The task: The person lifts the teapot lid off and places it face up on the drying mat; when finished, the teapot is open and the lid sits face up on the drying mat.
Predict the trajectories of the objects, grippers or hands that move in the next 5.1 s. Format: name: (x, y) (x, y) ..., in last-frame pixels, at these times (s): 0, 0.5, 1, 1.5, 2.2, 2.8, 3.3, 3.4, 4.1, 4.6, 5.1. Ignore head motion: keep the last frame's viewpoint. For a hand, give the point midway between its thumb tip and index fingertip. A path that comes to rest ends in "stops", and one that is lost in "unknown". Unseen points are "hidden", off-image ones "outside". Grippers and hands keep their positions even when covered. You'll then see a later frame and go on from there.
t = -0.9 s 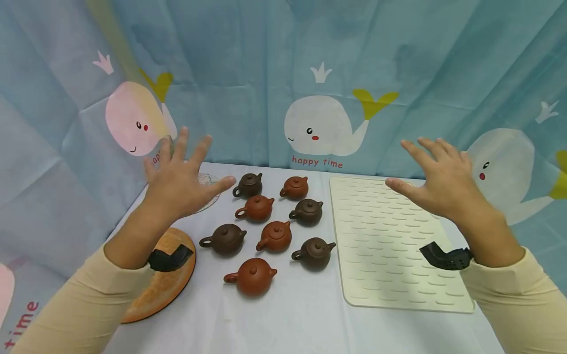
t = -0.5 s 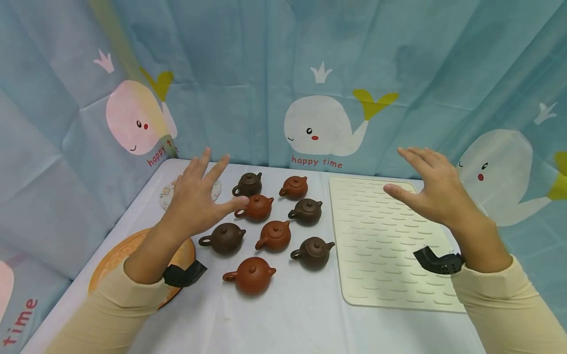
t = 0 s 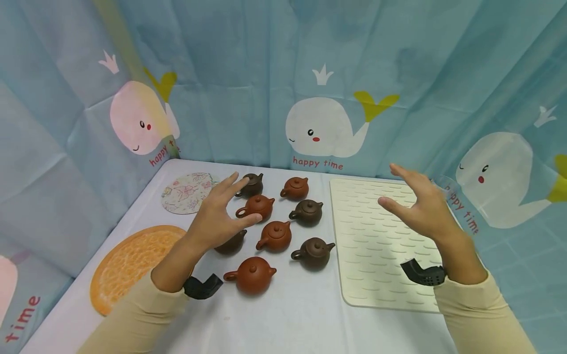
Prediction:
dark brown teapot lid: (315, 247) (315, 247) (315, 247) (315, 247) (315, 247) (315, 247) (314, 247) (314, 246) (315, 242) (317, 235) (321, 237)
left hand: (248, 199) (267, 213) (282, 228) (287, 239) (294, 250) (294, 257) stops
right hand: (383, 184) (369, 198) (346, 213) (329, 223) (315, 239) (311, 245) (310, 247) (310, 247) (314, 240) (318, 239) (322, 235)

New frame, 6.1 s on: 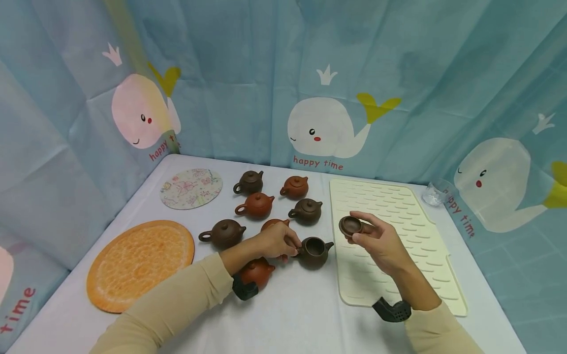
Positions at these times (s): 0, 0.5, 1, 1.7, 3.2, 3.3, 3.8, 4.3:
dark brown teapot lid: (350, 226) (384, 231) (415, 244) (437, 261) (432, 278) stops
left hand: (293, 254) (293, 254) (293, 254) (293, 253) (293, 253) (293, 254) (293, 252) (285, 234)
right hand: (348, 228) (377, 232) (409, 245) (433, 262) (423, 279) (423, 279) (425, 275) (429, 261)

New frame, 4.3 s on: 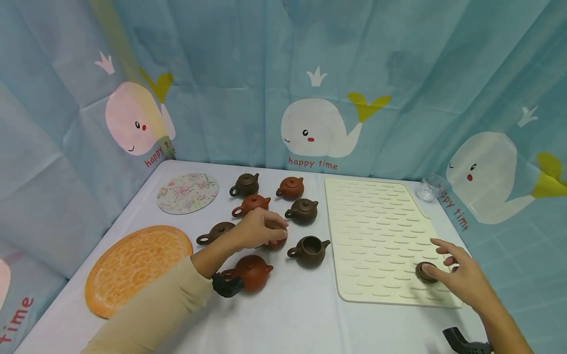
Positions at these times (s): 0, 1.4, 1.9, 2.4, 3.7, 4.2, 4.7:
left hand: (282, 233) (225, 249) (223, 263) (224, 273) stops
right hand: (424, 255) (375, 235) (341, 234) (300, 241) (240, 268) (239, 268) (243, 263)

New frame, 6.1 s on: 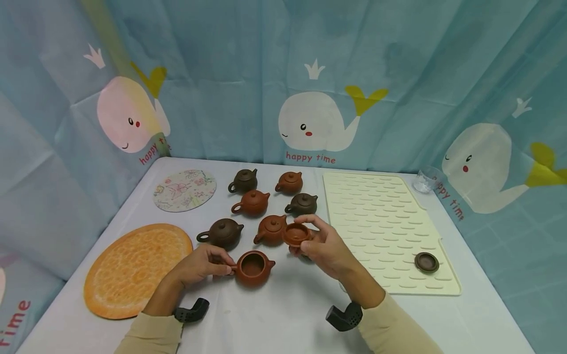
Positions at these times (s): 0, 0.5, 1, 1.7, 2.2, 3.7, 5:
larger red clay teapot lid: (297, 235) (324, 237) (357, 244) (389, 254) (394, 262) (390, 269) (393, 267)
left hand: (225, 270) (226, 271) (226, 271) (226, 272) (227, 272) (222, 263) (248, 223)
right hand: (291, 235) (318, 240) (353, 246) (386, 255) (391, 263) (385, 269) (357, 211)

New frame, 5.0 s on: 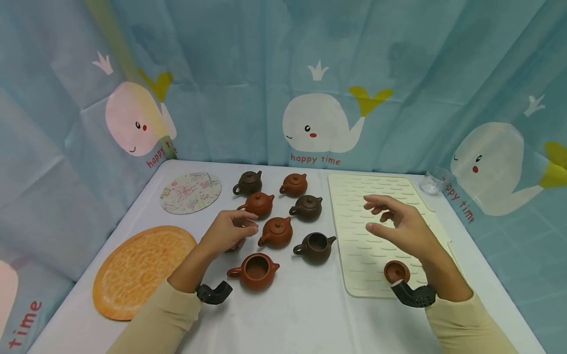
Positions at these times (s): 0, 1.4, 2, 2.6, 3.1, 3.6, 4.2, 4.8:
small red clay teapot lid: (277, 227) (277, 227) (277, 227) (277, 227) (276, 218) (278, 210) (287, 203) (304, 192)
left hand: (252, 225) (259, 241) stops
right hand: (362, 213) (279, 216) (269, 225) (269, 227) (271, 217) (276, 211) (281, 199) (297, 192)

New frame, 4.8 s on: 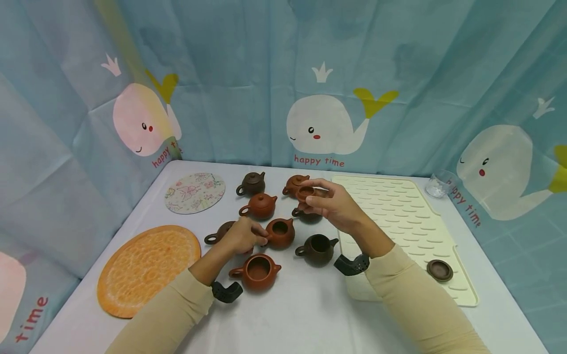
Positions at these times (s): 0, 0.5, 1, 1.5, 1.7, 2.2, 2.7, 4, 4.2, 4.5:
small red clay teapot lid: (306, 194) (350, 194) (400, 197) (418, 212) (421, 219) (422, 236) (420, 244) (425, 246) stops
right hand: (299, 193) (344, 197) (396, 200) (414, 215) (417, 222) (417, 237) (416, 245) (422, 248) stops

